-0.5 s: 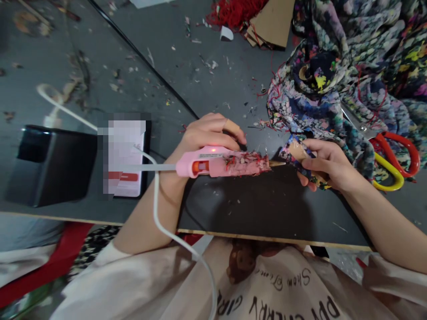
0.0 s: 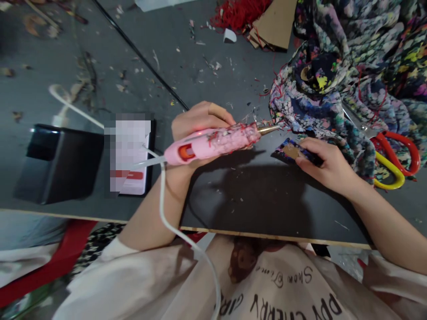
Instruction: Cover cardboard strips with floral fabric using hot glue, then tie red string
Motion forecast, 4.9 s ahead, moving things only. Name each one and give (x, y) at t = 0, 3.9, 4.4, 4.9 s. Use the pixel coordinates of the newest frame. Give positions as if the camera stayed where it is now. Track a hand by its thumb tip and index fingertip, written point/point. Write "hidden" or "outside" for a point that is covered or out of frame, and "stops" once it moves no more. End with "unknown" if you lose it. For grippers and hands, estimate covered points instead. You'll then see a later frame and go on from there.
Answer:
fabric-covered cardboard strip: (296, 154) (302, 166) stops

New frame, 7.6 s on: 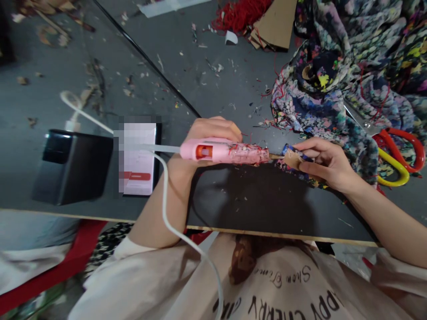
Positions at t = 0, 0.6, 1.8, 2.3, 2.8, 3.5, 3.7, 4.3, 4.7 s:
pink hot glue gun: (223, 152) (221, 151) hidden (228, 154) (229, 153) (229, 123) (230, 109) (236, 146) (233, 147)
fabric-covered cardboard strip: (302, 165) (305, 158) (303, 158) (302, 161) (302, 166) (317, 139) (317, 141) (325, 138) (320, 141)
right hand: (294, 166)/(291, 153) (300, 156)/(297, 142) (298, 157)/(295, 144) (295, 161)/(292, 148) (292, 167)/(287, 155) (313, 133)/(313, 133) (317, 134)/(313, 132) (324, 139)/(319, 148) (322, 142)/(320, 151)

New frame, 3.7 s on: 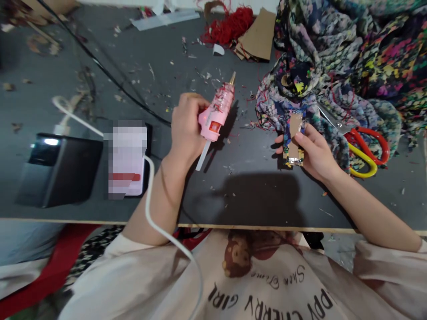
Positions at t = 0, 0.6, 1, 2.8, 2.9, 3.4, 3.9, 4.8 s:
pink hot glue gun: (218, 112) (222, 146) (220, 146) hidden (223, 156) (226, 157) (218, 157) (224, 159)
fabric-covered cardboard strip: (294, 139) (300, 135) (296, 138) (278, 163) (277, 162) (278, 160) (284, 159) (282, 164)
left hand: (223, 119)/(209, 110) (226, 132)/(226, 135) (226, 132)/(223, 136) unknown
right hand: (292, 132)/(292, 132) (298, 136)/(297, 145) (296, 139)/(297, 147) (273, 165)/(286, 168) (272, 164)/(286, 170) (273, 161)/(288, 169) (278, 160)/(285, 164) (278, 163)/(268, 159)

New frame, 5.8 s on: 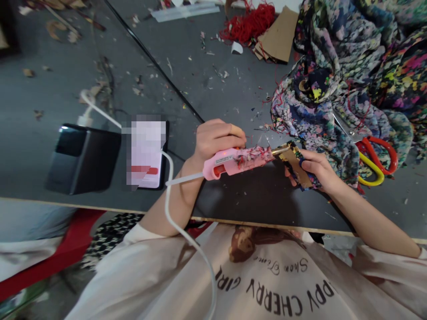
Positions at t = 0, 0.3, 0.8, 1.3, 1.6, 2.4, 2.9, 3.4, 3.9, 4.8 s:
fabric-covered cardboard strip: (297, 166) (297, 171) (301, 174) (301, 172) (299, 175) (300, 175) (300, 176) (301, 173) (301, 170) (296, 167)
right hand: (294, 164)/(284, 164) (294, 169)/(285, 172) (297, 169)/(291, 179) (298, 166)/(287, 175) (296, 171)/(292, 183) (297, 171)/(292, 184) (297, 171)/(294, 186) (296, 168)/(292, 182) (297, 167)/(291, 178) (293, 165)/(282, 167)

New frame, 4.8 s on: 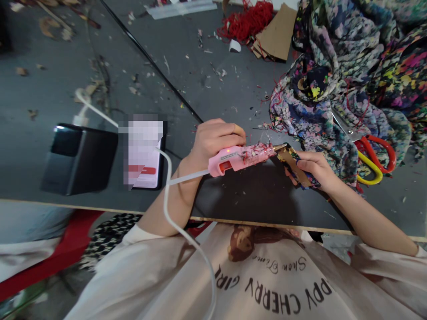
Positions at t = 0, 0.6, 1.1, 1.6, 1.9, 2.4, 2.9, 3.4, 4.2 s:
pink hot glue gun: (240, 157) (241, 159) (241, 161) (241, 159) (243, 161) (242, 161) (241, 161) (242, 161) (233, 150)
fabric-covered cardboard strip: (295, 166) (297, 166) (298, 164) (297, 165) (298, 164) (298, 165) (298, 165) (298, 164) (304, 159)
left hand: (246, 148)/(244, 148) (247, 148)/(244, 150) (247, 148)/(243, 150) (246, 147)/(244, 149) (249, 145)/(243, 150) (248, 148)/(244, 150) (247, 147)/(244, 149) (246, 147)/(244, 149) (241, 137)/(240, 139)
right hand: (292, 164)/(281, 167) (293, 162)/(283, 168) (294, 160)/(287, 169) (292, 162)/(284, 169) (294, 159)/(289, 170) (294, 161)/(288, 172) (294, 161)/(289, 171) (294, 160)/(289, 171) (305, 151)/(292, 158)

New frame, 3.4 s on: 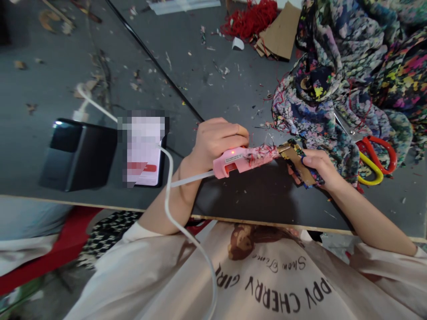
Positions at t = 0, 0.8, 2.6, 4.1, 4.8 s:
pink hot glue gun: (244, 160) (235, 148) (214, 103) stops
fabric-covered cardboard strip: (300, 164) (306, 158) (298, 135) hidden hidden
red and yellow scissors: (364, 152) (364, 152) (364, 152) (359, 147) (392, 120)
left hand: (248, 145)/(246, 148) (243, 135)/(242, 138) (321, 173)/(319, 176) (302, 172)/(311, 160) (304, 182)/(296, 172)
right hand: (296, 160)/(291, 171) (308, 151)/(294, 157) unknown

